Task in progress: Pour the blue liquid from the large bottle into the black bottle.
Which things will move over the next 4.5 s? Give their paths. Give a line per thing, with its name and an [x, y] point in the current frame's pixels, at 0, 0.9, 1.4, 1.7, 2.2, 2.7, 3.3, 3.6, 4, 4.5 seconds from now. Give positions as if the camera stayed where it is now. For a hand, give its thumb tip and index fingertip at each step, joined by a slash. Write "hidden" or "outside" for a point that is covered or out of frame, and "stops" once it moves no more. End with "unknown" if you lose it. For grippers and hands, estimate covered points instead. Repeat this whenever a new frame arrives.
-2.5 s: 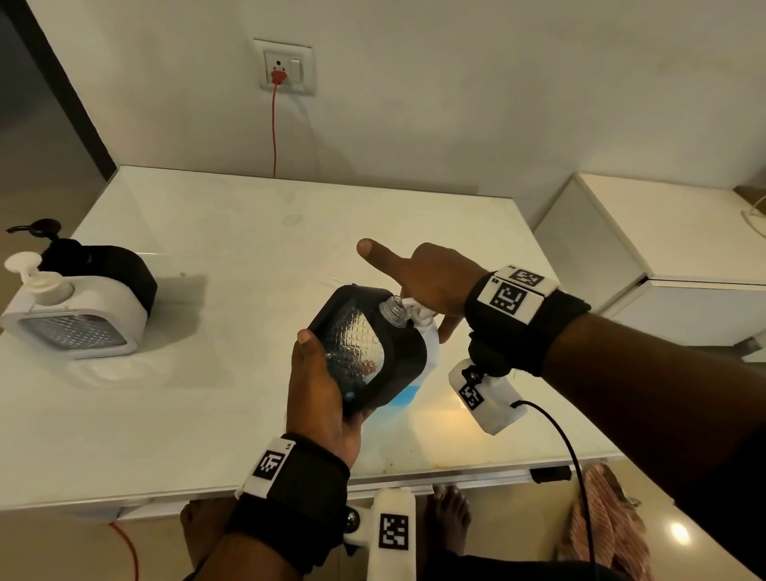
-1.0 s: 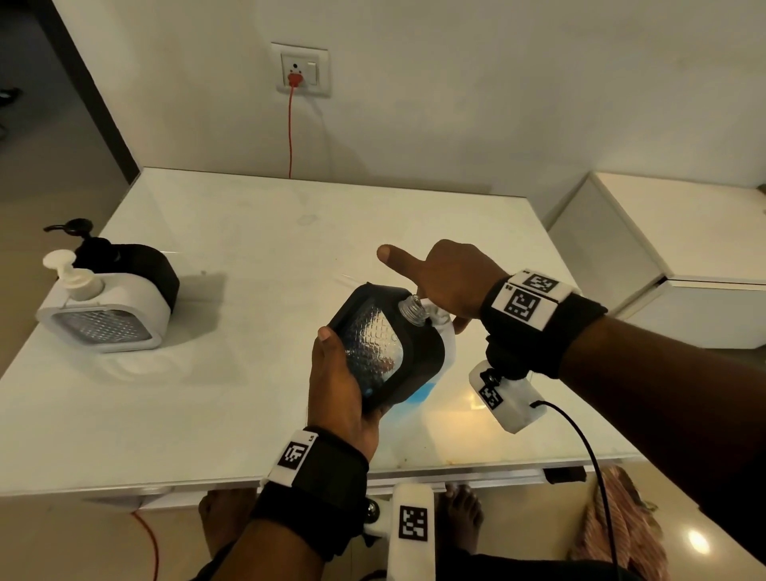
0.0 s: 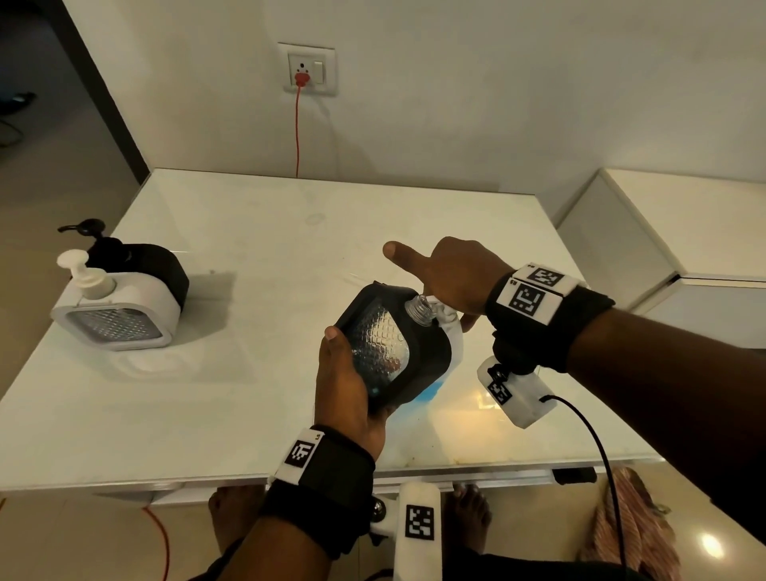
right hand: [383, 245]/[430, 301] [386, 258]/[438, 296] [380, 260]/[436, 297] [377, 239]/[433, 307] [400, 221]/[424, 287] [392, 228]/[425, 296] [383, 241]/[424, 300] [384, 229]/[423, 292] [380, 237]/[423, 292] [385, 242]/[424, 299]

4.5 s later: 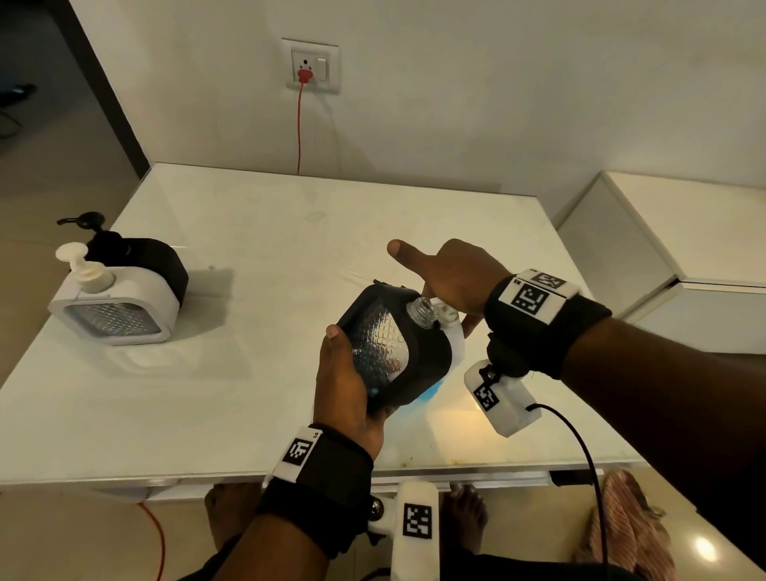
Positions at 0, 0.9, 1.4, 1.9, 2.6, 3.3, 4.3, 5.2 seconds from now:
right hand: [386, 241]/[424, 299] [385, 238]/[426, 296] [381, 236]/[423, 300] [381, 230]/[422, 299] [381, 241]/[433, 298] [383, 241]/[440, 295] [381, 247]/[439, 295] [380, 237]/[431, 298]

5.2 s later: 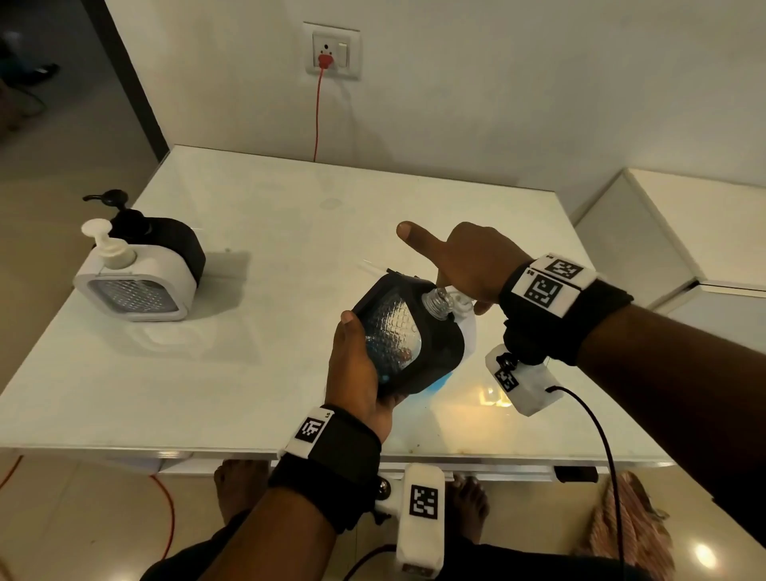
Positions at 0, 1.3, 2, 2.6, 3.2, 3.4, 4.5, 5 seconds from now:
right hand: [400, 223]/[446, 287] [401, 230]/[446, 288] [397, 225]/[445, 283] [398, 233]/[453, 288] [400, 239]/[453, 284] stops

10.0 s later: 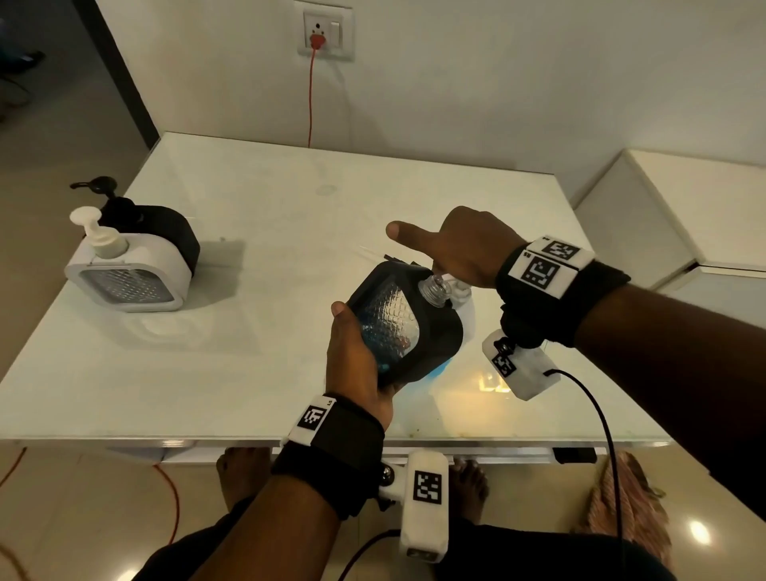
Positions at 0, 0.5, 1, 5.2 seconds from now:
right hand: [388, 227]/[453, 265] [392, 230]/[451, 269] [392, 218]/[442, 274] [407, 239]/[445, 268]

